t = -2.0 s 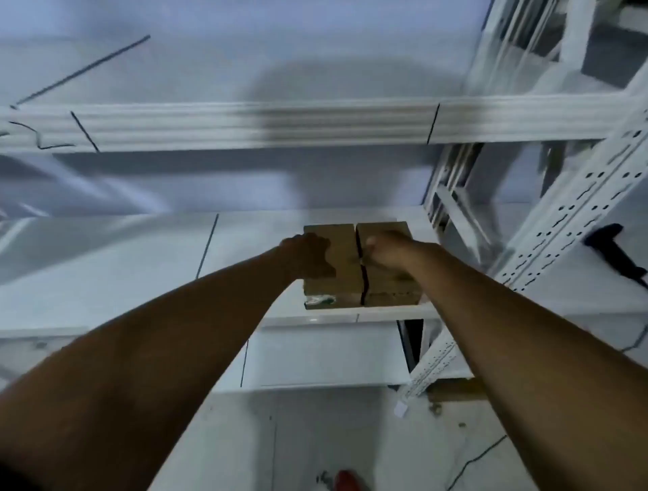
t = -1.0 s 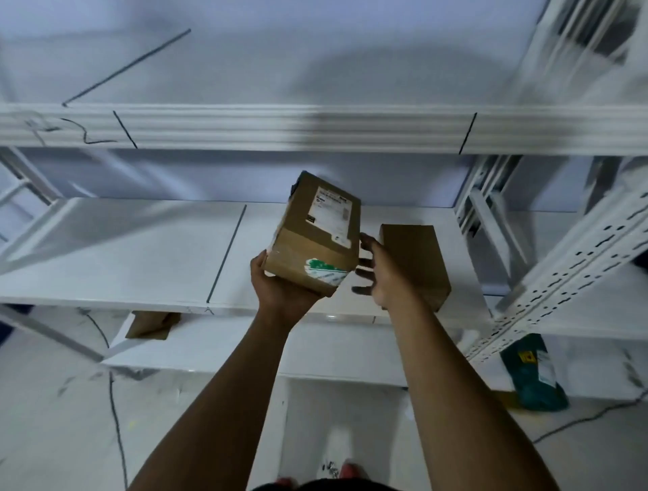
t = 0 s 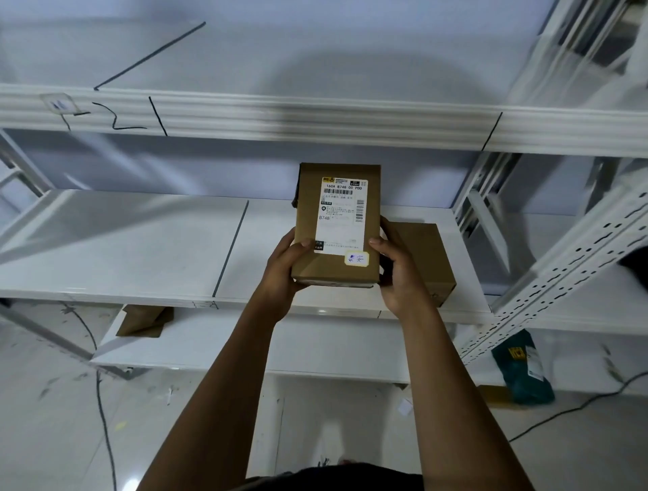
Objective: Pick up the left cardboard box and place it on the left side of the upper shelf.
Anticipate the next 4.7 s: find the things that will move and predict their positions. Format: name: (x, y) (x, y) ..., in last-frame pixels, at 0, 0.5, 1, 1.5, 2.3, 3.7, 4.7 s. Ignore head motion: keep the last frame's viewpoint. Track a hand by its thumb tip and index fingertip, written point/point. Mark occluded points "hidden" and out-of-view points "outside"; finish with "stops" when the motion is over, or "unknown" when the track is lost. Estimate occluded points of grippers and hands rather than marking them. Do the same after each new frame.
cardboard box with green and white tape: (338, 224) (325, 220) (282, 229) (117, 249) outside outside outside
left hand: (310, 239)/(311, 228) (298, 235)/(299, 226) (251, 244)/(255, 231) (73, 271)/(85, 249) outside outside outside
right hand: (365, 243)/(368, 218) (353, 239)/(355, 213) (309, 232)/(305, 218) (146, 250)/(135, 240) outside outside outside

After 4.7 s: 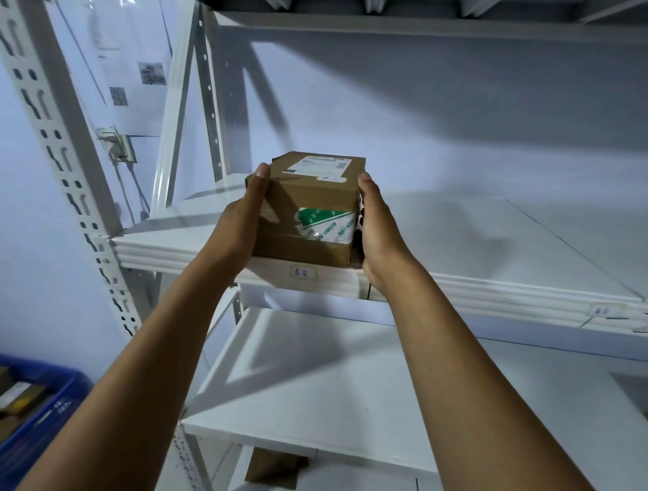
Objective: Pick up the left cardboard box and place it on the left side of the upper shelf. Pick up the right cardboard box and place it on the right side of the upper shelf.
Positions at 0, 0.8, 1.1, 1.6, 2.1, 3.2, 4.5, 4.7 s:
left hand: (264, 164)/(292, 204) (261, 169)/(282, 191) (239, 190)/(252, 197) (257, 210)/(245, 195) (269, 216)/(249, 195) outside outside outside
right hand: (362, 176)/(329, 194) (370, 187)/(357, 204) (373, 178)/(348, 195) (384, 186)/(370, 199) (387, 190)/(373, 203) outside outside outside

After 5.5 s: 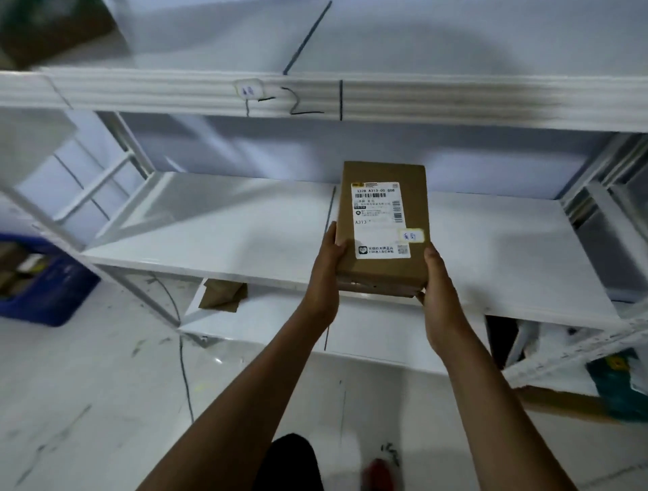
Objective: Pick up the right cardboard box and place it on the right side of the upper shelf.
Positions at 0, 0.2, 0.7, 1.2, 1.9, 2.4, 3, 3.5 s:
cardboard box with handwritten numbers: (383, 229) (337, 211) outside (294, 23) (304, 14) outside (297, 18) (302, 26)
left hand: (347, 240)/(353, 224) (266, 231)/(275, 211) (82, 4)/(146, 17) outside outside outside outside outside
right hand: (430, 249)/(408, 239) (357, 242)/(344, 225) outside outside outside (263, 8)/outside outside outside

